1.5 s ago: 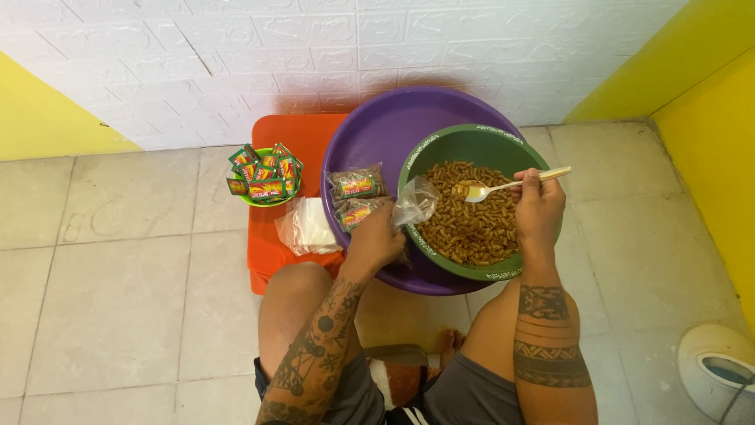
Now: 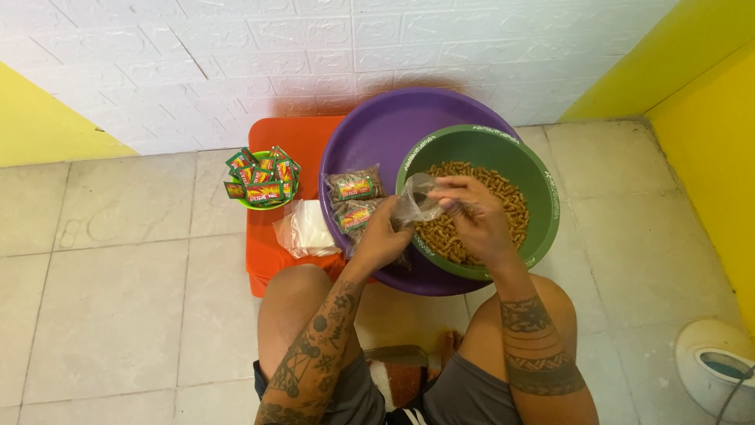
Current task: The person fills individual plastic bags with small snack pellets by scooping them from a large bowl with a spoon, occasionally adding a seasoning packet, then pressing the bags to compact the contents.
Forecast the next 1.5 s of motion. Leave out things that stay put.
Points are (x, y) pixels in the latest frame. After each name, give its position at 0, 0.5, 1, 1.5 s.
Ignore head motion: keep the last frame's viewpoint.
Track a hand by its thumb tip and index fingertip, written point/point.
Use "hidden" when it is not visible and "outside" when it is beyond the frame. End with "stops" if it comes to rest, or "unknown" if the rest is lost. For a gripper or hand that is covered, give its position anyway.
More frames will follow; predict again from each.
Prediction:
metal spoon with cream handle: (446, 203) (515, 158) (463, 186) (475, 180)
small clear plastic bag: (413, 204) (377, 191) (370, 192) (389, 196)
left hand: (409, 229)/(414, 205) (393, 211)/(396, 201) (404, 210)/(392, 202) (398, 218)/(394, 202)
right hand: (440, 199)/(429, 193) (528, 146)/(509, 151) (460, 181)/(453, 187) (480, 168)/(470, 175)

